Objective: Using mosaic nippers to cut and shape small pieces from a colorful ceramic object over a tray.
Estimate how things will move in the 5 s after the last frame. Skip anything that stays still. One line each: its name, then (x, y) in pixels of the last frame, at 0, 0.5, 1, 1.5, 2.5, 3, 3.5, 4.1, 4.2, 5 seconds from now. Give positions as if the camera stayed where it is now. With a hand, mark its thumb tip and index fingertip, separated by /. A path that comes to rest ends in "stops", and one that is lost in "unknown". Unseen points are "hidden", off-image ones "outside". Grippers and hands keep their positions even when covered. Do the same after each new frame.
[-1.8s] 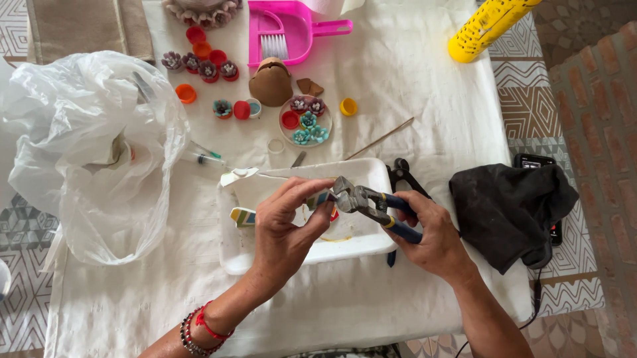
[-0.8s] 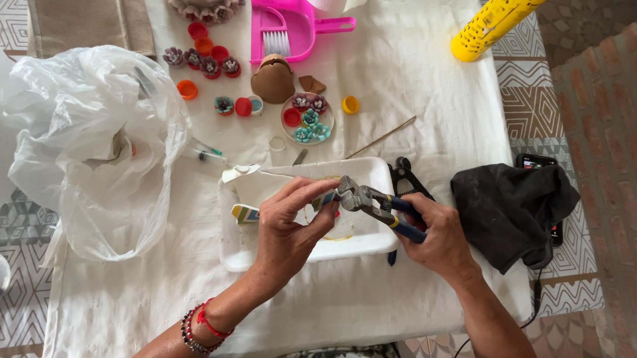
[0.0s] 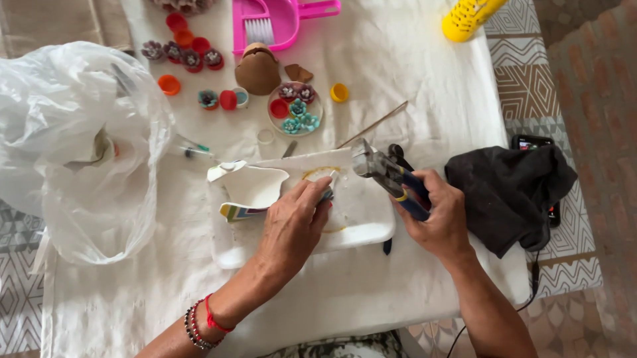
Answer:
steel tile nippers with blue and yellow handles: (386, 176) (387, 177) (376, 188) (365, 193) (366, 193) (366, 196) stops
small striped ceramic shard with green glaze: (326, 195) (317, 180) (315, 181) (318, 183) (317, 185) (319, 187) (318, 188) (318, 188) (318, 187) (320, 192)
left hand: (324, 203)/(328, 182) (320, 191)/(315, 164) (321, 191)/(312, 172) (324, 195)/(316, 172) (325, 194)/(317, 174) (327, 196)/(319, 177) (325, 195)/(317, 176) (324, 196)/(318, 173) (324, 196)/(318, 173) (328, 198)/(320, 181)
right hand: (391, 192)/(404, 186) (391, 194)/(405, 186) (381, 205)/(395, 186) (379, 214)/(388, 188) (380, 214)/(386, 193) (381, 213)/(385, 198) (380, 215)/(385, 196) (378, 216)/(383, 191) (378, 216)/(382, 191) (377, 217)/(385, 201)

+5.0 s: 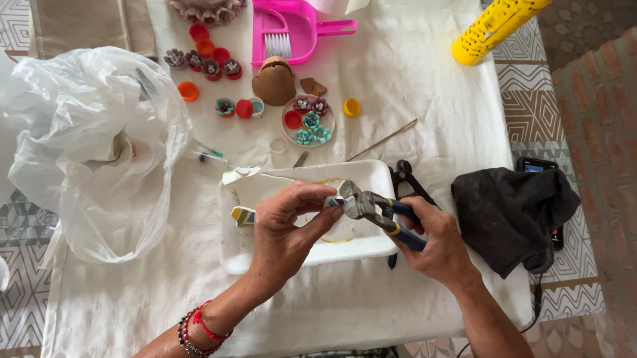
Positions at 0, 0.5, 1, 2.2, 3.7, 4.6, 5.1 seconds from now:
steel tile nippers with blue and yellow handles: (378, 211) (377, 210) (400, 192) (403, 128) stops
black wheeled mosaic nippers: (404, 185) (404, 185) (404, 185) (404, 185) (390, 252) (368, 256) (368, 262)
small striped ceramic shard with green glaze: (334, 201) (333, 200) (331, 197) (365, 235) (339, 196) (338, 209) (341, 217)
left hand: (341, 208)/(334, 190) (339, 208)/(332, 189) (338, 206)/(331, 188) (369, 238)/(370, 231) (336, 205)/(337, 186) (339, 210)/(338, 194) (333, 205)/(340, 189)
right hand: (385, 229)/(395, 214) (385, 229)/(394, 213) (391, 216)/(417, 177) (397, 198)/(406, 166) (384, 286)/(379, 284) (379, 309)/(352, 273) (385, 333)/(351, 287)

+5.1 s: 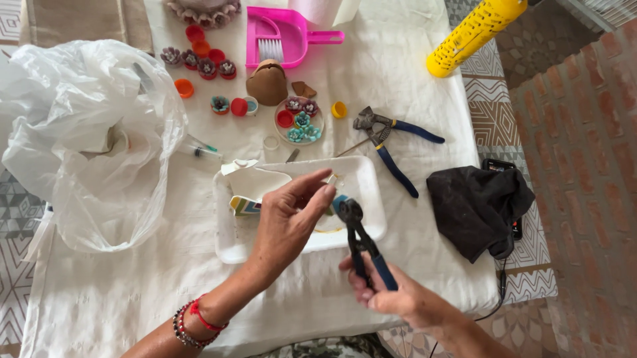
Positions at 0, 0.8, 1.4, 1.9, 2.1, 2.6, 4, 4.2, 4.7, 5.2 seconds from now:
black wheeled mosaic nippers: (361, 242) (331, 252) (334, 254) (333, 249) (332, 249) (332, 249) (365, 238) (389, 228) (380, 230) (369, 238)
small striped ceramic shard with green glaze: (335, 203) hidden hidden hidden hidden hidden hidden hidden (323, 190) (337, 188)
left hand: (330, 190)/(335, 177) (320, 189)/(341, 188) (319, 188)/(341, 189) (319, 184)/(334, 191) (318, 183)/(333, 192) (317, 183)/(332, 193) (318, 179)/(340, 168) (315, 179)/(330, 157) (336, 193)/(328, 186) (332, 193)/(329, 188)
right hand: (376, 308)/(342, 270) (329, 309)/(309, 293) (332, 309)/(319, 301) (338, 309)/(304, 285) (339, 312)/(304, 283) (342, 313)/(309, 289) (363, 297)/(348, 283) (380, 286)/(364, 270) (372, 283)/(359, 270) (367, 292)/(349, 275)

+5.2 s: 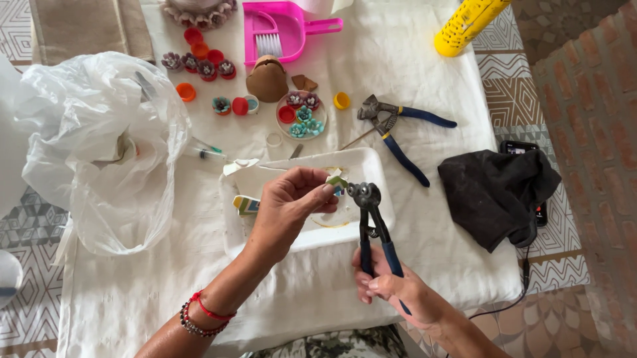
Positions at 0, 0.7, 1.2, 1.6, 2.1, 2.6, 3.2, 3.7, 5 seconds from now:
black wheeled mosaic nippers: (374, 231) (359, 238) (359, 238) (358, 238) (358, 239) (345, 241) (336, 238) (342, 233) (374, 226)
small striped ceramic shard with green glaze: (336, 182) (333, 188) (332, 189) (333, 189) (331, 189) (323, 193) (320, 196) (316, 192) (324, 184)
left hand: (331, 187)/(329, 183) (332, 191)/(335, 184) (332, 193)/(334, 185) (332, 194)/(335, 186) (331, 195)/(334, 188) (301, 171)/(338, 173) (307, 176)/(339, 181) (305, 168)/(341, 170) (331, 192)/(324, 171)
right hand: (373, 285)/(355, 268) (372, 296)/(340, 264) (373, 298)/(338, 267) (373, 300)/(336, 264) (374, 303)/(339, 270) (351, 304)/(319, 273) (330, 289)/(323, 284) (339, 287)/(327, 277) (369, 280)/(352, 262)

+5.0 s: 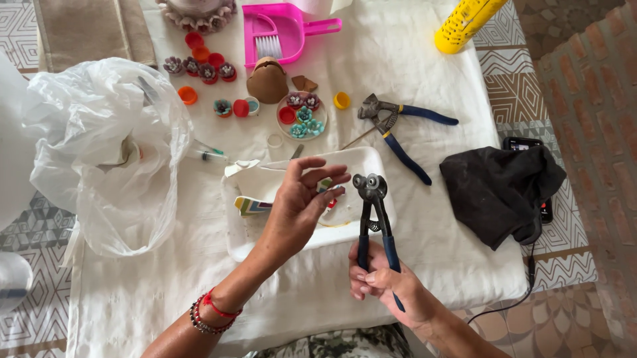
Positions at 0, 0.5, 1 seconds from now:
left hand: (331, 192)/(325, 171) (340, 196)/(339, 177) (338, 193)/(340, 172)

